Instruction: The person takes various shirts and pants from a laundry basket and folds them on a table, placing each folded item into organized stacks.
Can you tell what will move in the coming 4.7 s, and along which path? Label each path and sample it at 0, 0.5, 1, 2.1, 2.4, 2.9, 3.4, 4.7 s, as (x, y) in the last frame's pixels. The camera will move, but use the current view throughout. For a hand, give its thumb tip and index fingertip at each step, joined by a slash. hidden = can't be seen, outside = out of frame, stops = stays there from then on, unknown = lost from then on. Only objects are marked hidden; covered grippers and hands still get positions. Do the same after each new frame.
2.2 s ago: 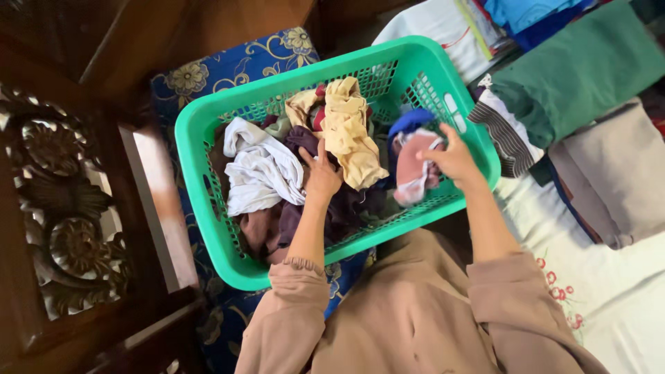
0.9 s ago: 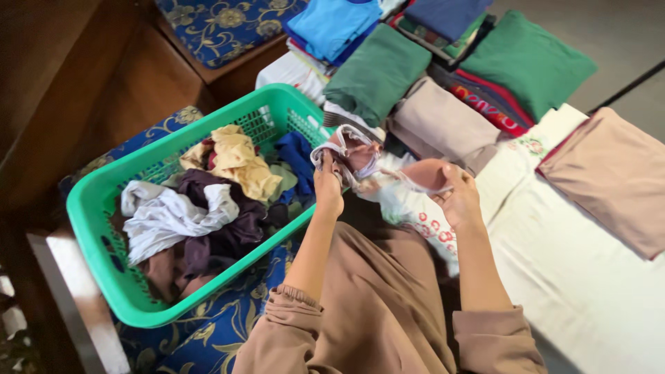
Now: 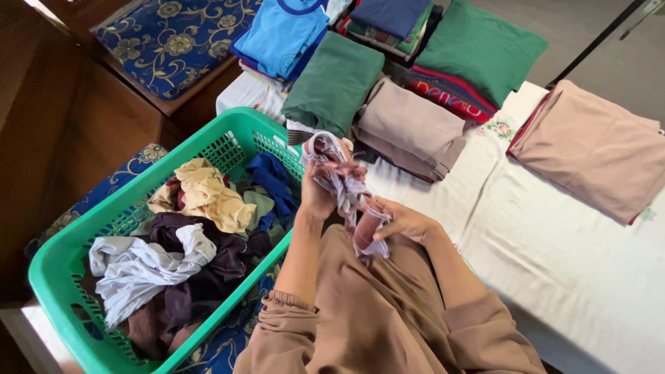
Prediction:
pink bra with lavender trim: (350, 192) (350, 190) (346, 187) (394, 172) (371, 210) (380, 200) (420, 200) (387, 193)
left hand: (315, 153)/(348, 156) (283, 165)/(294, 165) (265, 183)/(275, 160) (375, 182)/(367, 155) (366, 176)/(372, 154) (370, 171)/(372, 158) (382, 202)/(371, 157) (363, 184)/(375, 156)
right hand: (378, 241)/(361, 207) (391, 207)/(398, 200) (410, 188)/(416, 177) (411, 179)/(427, 137) (443, 193)/(395, 181) (384, 209)/(385, 193) (445, 191)/(424, 167) (399, 188)/(411, 149)

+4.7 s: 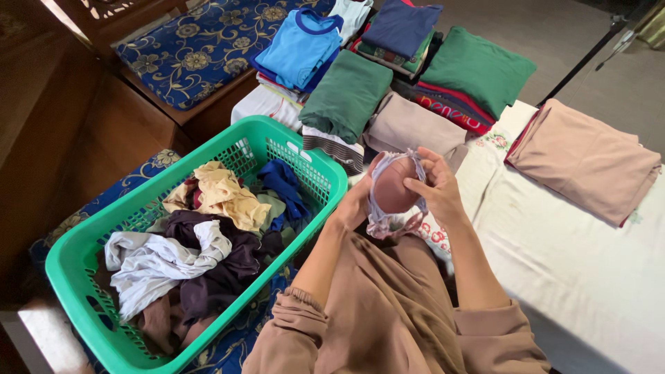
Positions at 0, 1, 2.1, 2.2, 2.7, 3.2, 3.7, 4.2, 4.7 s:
pink bra with lavender trim: (395, 189) (388, 185) (383, 191) (390, 191) (386, 193) (394, 148) (404, 68) (403, 90) (400, 80)
left hand: (374, 179)/(384, 157) (390, 197)/(394, 195) (398, 199)/(378, 171) (384, 196)/(358, 174) (383, 191)/(382, 184) (392, 144)/(393, 142) (373, 96)/(354, 74) (375, 102)/(354, 76) (296, 172)/(280, 164)
right hand: (406, 184)/(416, 151) (426, 168)/(400, 170) (403, 188)/(399, 171) (409, 186)/(409, 168) (404, 198)/(400, 179) (405, 151)/(397, 145) (404, 81)/(415, 62) (402, 99)/(413, 89) (364, 87)/(366, 79)

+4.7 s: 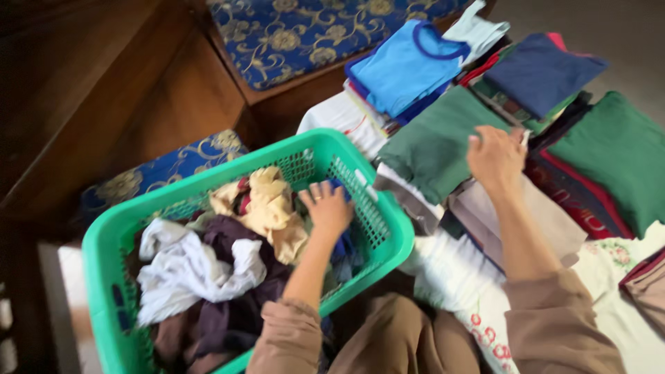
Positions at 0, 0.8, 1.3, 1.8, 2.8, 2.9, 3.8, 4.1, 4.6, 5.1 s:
yellow shirt with maroon trim: (267, 211) (286, 174) (431, 221) (648, 249) (592, 325) (580, 319) outside outside (584, 310) (606, 318)
left hand: (353, 204)/(338, 189) (258, 142)/(267, 142) (285, 141)/(295, 135) (493, 128)/(505, 109) (545, 326)/(558, 318) (531, 287)/(540, 277) outside outside/(658, 338) (484, 277)/(464, 280) (498, 248)/(503, 255)
right hand: (473, 139)/(479, 129) (312, 221)/(327, 183) (572, 175)/(562, 164) outside outside/(626, 370) outside outside outside (610, 304)/(610, 310) outside

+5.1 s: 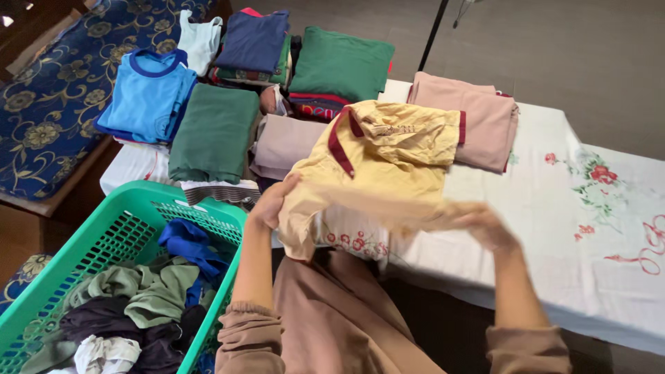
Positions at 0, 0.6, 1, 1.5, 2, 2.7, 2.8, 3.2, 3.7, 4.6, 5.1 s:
yellow shirt with maroon trim: (376, 171) (391, 177) (399, 170) (404, 158) (455, 96) (429, 185) stops
left hand: (298, 175)/(314, 177) (320, 195)/(327, 199) (349, 191)/(349, 182) (346, 167)/(353, 153) (356, 127)/(361, 111) (378, 196)/(372, 196) (380, 191)/(383, 190) (379, 191)/(369, 178) (365, 179)/(363, 184) (360, 197)/(346, 200) (347, 195)/(343, 194)
right hand: (462, 219)/(447, 217) (420, 233)/(417, 228) (415, 226)/(426, 225) (448, 177)/(445, 176) (528, 139)/(526, 128) (493, 200)/(494, 197) (485, 188)/(485, 186) (462, 192)/(471, 195) (466, 196)/(473, 189) (478, 230)/(488, 234) (485, 233)/(487, 239)

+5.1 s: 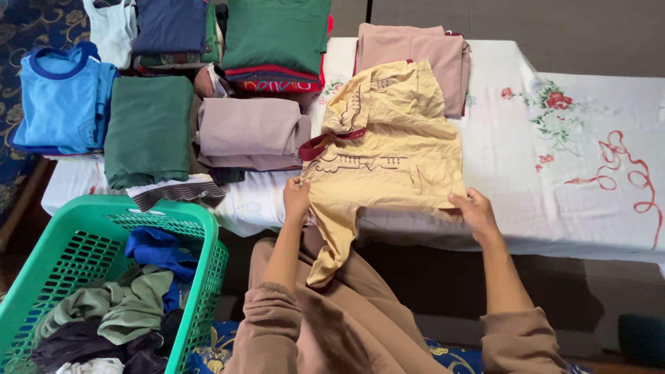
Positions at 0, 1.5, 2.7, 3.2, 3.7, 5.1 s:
yellow shirt with maroon trim: (387, 158) (403, 143) (397, 151) (405, 147) (400, 141) (395, 158)
left hand: (308, 182)/(304, 181) (344, 150)/(345, 153) (327, 192)/(325, 178) (379, 180)/(381, 160) (394, 167)/(391, 150) (352, 199)/(335, 171)
right hand: (449, 196)/(453, 201) (472, 160)/(481, 158) (467, 210)/(467, 205) (397, 179)/(401, 162) (415, 163)/(422, 145) (441, 184)/(464, 166)

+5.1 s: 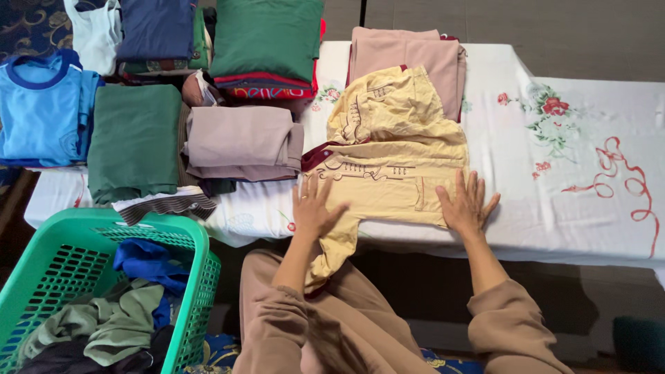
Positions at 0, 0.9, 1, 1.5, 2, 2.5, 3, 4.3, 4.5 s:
yellow shirt with maroon trim: (391, 162) (392, 162) (393, 161) (394, 153) (392, 156) (389, 163) (390, 160) (392, 147) (392, 148)
left hand: (348, 204)/(330, 175) (345, 200)/(328, 176) (339, 199)/(323, 176) (369, 178)/(365, 158) (350, 178)/(341, 155) (334, 214)/(331, 193) (311, 226)/(319, 212) (323, 162)/(317, 169) (318, 163)/(312, 168)
right hand: (438, 189)/(461, 170) (417, 199)/(442, 175) (417, 197)/(442, 174) (414, 176)/(422, 158) (440, 176)/(458, 161) (367, 221)/(375, 198) (449, 230)/(446, 215) (446, 179)/(466, 166) (448, 181)/(472, 164)

